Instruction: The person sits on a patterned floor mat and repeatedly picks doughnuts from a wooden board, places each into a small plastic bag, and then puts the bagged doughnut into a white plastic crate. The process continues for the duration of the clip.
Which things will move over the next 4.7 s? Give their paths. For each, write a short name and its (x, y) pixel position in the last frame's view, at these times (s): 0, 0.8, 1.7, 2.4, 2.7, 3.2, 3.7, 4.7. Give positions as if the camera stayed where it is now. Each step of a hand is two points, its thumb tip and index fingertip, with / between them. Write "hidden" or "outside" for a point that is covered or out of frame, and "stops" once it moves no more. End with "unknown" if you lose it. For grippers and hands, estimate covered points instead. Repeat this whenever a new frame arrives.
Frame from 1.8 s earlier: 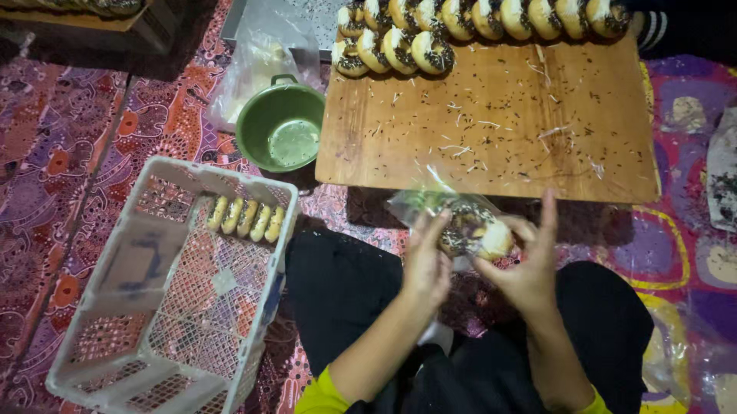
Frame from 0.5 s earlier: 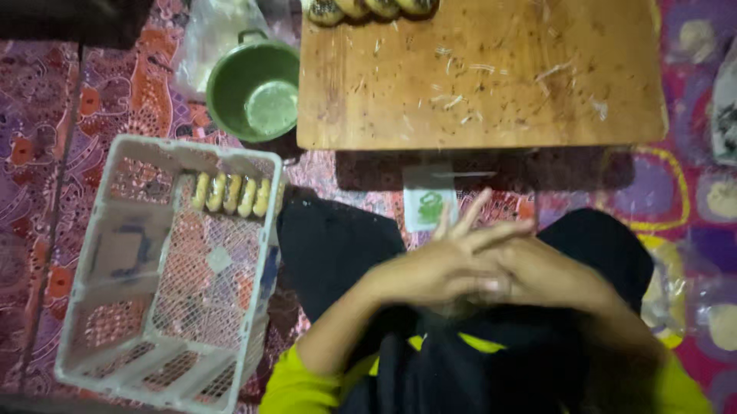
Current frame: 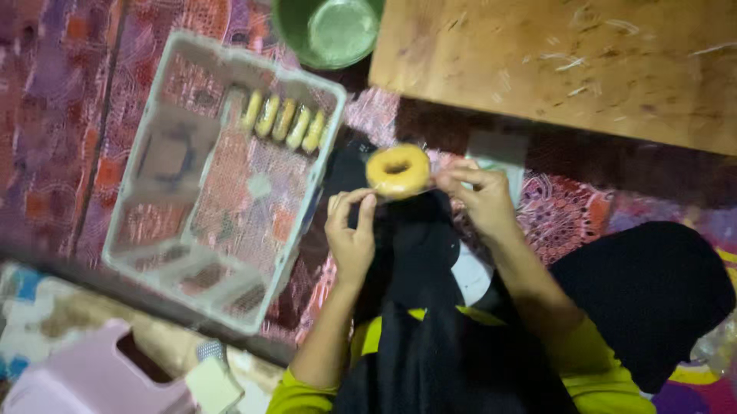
chocolate and cheese doughnut: (397, 170) (566, 173) stops
chocolate and cheese doughnut: outside outside outside (534, 49) (500, 127) (562, 195) (571, 306) (499, 197)
small clear bag with green logo: (397, 173) (566, 173) stops
small clear bag with green logo: hidden (473, 178) (363, 102) (415, 79) (470, 119) (553, 186) (578, 302) (498, 197)
left hand: (372, 209)/(374, 207) (456, 186)/(450, 150) (333, 90)/(356, 84) (392, 75)/(417, 63) (457, 107)/(466, 104) (547, 182)/(528, 140) (545, 295)/(558, 285) (442, 237)/(442, 215)
right hand: (445, 192)/(441, 191) (526, 144)/(536, 130) outside (526, 80)/outside (486, 154)/(614, 73) (584, 155)/(581, 142) (667, 236)/(675, 177) (508, 197)/(508, 183)

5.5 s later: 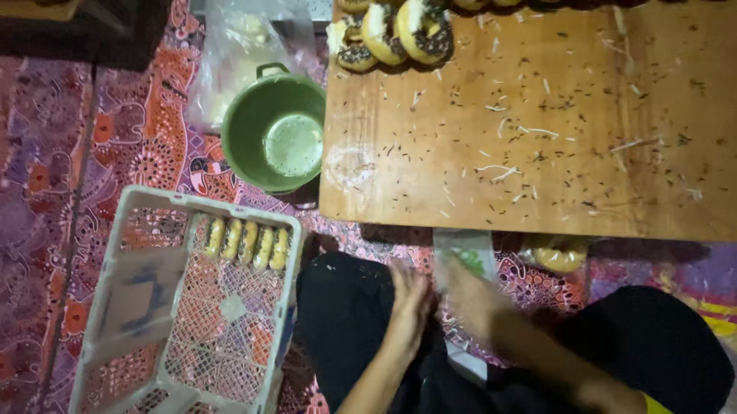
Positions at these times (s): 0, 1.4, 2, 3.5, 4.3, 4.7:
chocolate and cheese doughnut: hidden hidden hidden hidden (338, 321) (283, 311)
chocolate and cheese doughnut: (557, 251) (557, 251) (557, 251) (557, 251) (353, 334) (273, 303)
chocolate and cheese doughnut: (424, 30) (460, 252) (528, 330) (514, 265) (376, 336) (260, 295)
small clear bag with green logo: (463, 262) (426, 245) (527, 338) (524, 271) (366, 368) hidden
left hand: (418, 270)/(394, 252) (425, 239)/(423, 224) (488, 314)/(492, 303) (488, 283)/(483, 270) (370, 386)/(295, 338) (280, 323)/(230, 304)
right hand: (446, 271)/(435, 259) (463, 294)/(555, 210) (555, 324)/(549, 309) (536, 280)/(541, 268) (529, 341)/(511, 298) (537, 328)/(528, 295)

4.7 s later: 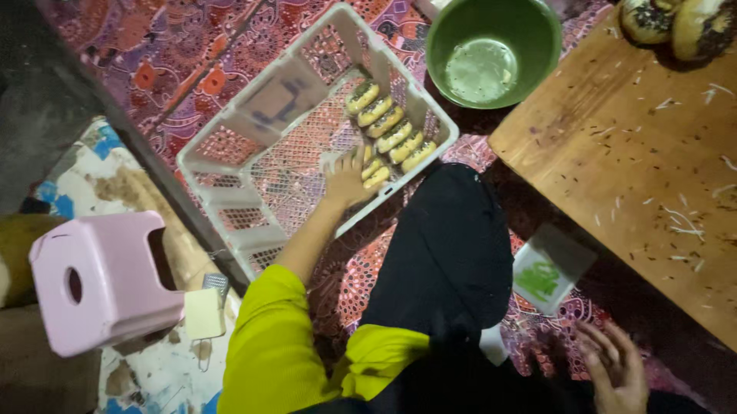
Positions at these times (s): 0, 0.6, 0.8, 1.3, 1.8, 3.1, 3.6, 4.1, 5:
chocolate and cheese doughnut: (378, 179) (394, 170) (394, 170) (394, 170) (394, 170) hidden hidden hidden hidden
chocolate and cheese doughnut: (702, 25) (702, 25) (702, 25) (702, 25) (717, 92) (673, 342) outside (521, 252) (630, 312)
small clear bag with green logo: hidden (555, 282) (561, 283) (497, 177) (471, 147) (689, 336) outside (523, 253) (633, 313)
left hand: (379, 183)/(358, 137) (561, 258)/(568, 242) (558, 252)/(565, 237) (509, 142)/(530, 144) (478, 104)/(502, 106) (695, 298)/(696, 287) (668, 402)/outside (493, 261)/(491, 256) (521, 360)/(520, 357)
right hand: (595, 356)/(610, 328) (576, 261)/(584, 261) (562, 252)/(570, 247) (659, 151)/(697, 124) (716, 114)/outside outside outside/(669, 385) (554, 286)/(550, 278) (638, 323)/(641, 336)

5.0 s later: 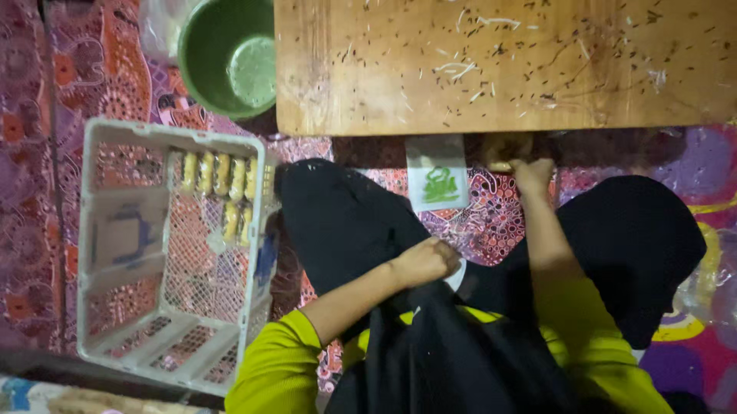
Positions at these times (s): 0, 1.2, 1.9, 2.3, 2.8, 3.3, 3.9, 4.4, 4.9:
chocolate and cheese doughnut: outside outside outside (436, 97) (460, 151) (460, 168) (471, 259) (411, 225) (420, 189)
small clear bag with green logo: (436, 175) (232, 126) (278, 143) (326, 141) (424, 136) (460, 172) (481, 262) (408, 228) (419, 189)
left hand: (448, 268)/(446, 266) (205, 130)/(223, 108) (237, 129)/(255, 111) (308, 116)/(321, 109) (419, 133)/(427, 125) (437, 157)/(433, 142) (469, 264)/(487, 256) (365, 211)/(376, 214) (383, 230)/(378, 210)
right hand: (512, 158)/(523, 164) outside (307, 18)/outside (415, 122)/(498, 25) (458, 192)/(569, 107) (488, 179)/(506, 145) (595, 169)/(595, 150) (430, 199)/(421, 196) (434, 188)/(434, 177)

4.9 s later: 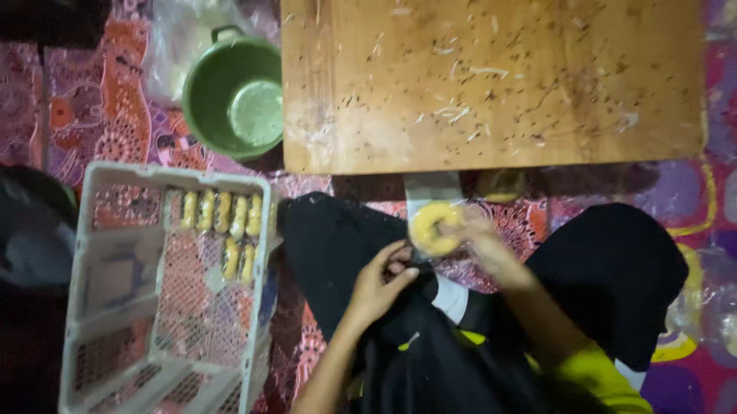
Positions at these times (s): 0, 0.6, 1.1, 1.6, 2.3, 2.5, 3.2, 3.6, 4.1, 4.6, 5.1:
chocolate and cheese doughnut: (436, 228) (525, 185) stops
chocolate and cheese doughnut: outside outside outside outside (534, 200) (519, 197) (504, 176) (519, 240) (518, 297) (438, 260) (400, 252)
small clear bag with green logo: (436, 228) (525, 185) stops
small clear bag with green logo: hidden (442, 213) (348, 215) (354, 203) (452, 165) (461, 178) (505, 177) (511, 237) (528, 289) (438, 260) (400, 252)
left hand: (402, 268)/(396, 247) (419, 205)/(409, 191) (319, 191)/(337, 183) (325, 178)/(346, 169) (426, 145)/(454, 127) (445, 159)/(465, 149) (480, 175)/(495, 164) (490, 222)/(498, 207) (513, 304)/(528, 302) (401, 246)/(408, 245) (385, 275)/(383, 264)
right hand: (450, 227)/(450, 215) (426, 199)/(423, 180) (570, 18)/(600, 4) outside (531, 224)/(674, 140) (512, 233)/(640, 158) (510, 229)/(641, 158) (555, 216)/(547, 200) (630, 218)/(642, 192) (465, 228)/(451, 224) (427, 249)/(426, 233)

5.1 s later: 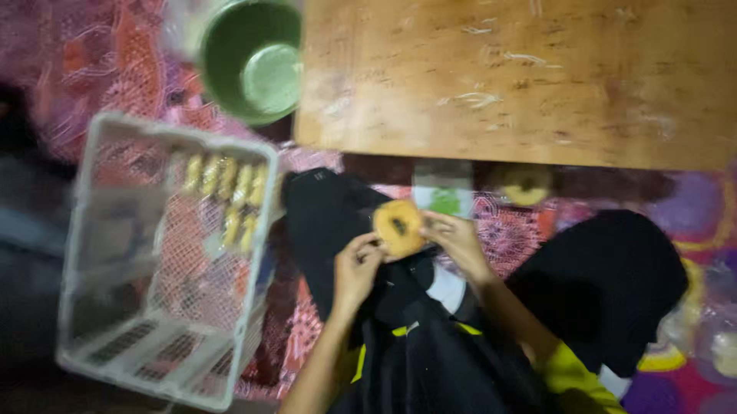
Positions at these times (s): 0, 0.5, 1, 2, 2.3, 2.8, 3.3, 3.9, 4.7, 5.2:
chocolate and cheese doughnut: hidden (476, 192) (177, 232) (202, 213) stops
chocolate and cheese doughnut: (524, 184) (496, 193) (186, 244) (187, 211) stops
chocolate and cheese doughnut: (398, 228) (517, 193) (192, 254) hidden hidden hidden hidden hidden hidden hidden
chocolate and cheese doughnut: outside outside outside outside outside outside (698, 35) (513, 170) (516, 254) (505, 325)
small clear bag with green logo: (398, 228) (515, 195) (201, 252) hidden hidden hidden hidden hidden hidden hidden
small clear bag with green logo: hidden hidden hidden (443, 208) (446, 202) (350, 193) (408, 139) (506, 159) (528, 263) (516, 337)
left hand: (382, 248)/(381, 237) (508, 205)/(455, 184) (213, 262)/(163, 224) (420, 202)/(418, 177) (415, 190)/(408, 177) (323, 179)/(343, 174) (380, 117)/(404, 110) (469, 152)/(484, 136) (516, 240)/(528, 238) (506, 301)/(509, 298)
right hand: (426, 228)/(427, 213) (516, 205)/(519, 195) (434, 268)/(424, 244) (430, 190)/(435, 182) (445, 242)/(441, 205) outside (679, 62)/outside (511, 217)/(647, 153) (568, 259)/(566, 233) (531, 310)/(533, 292)

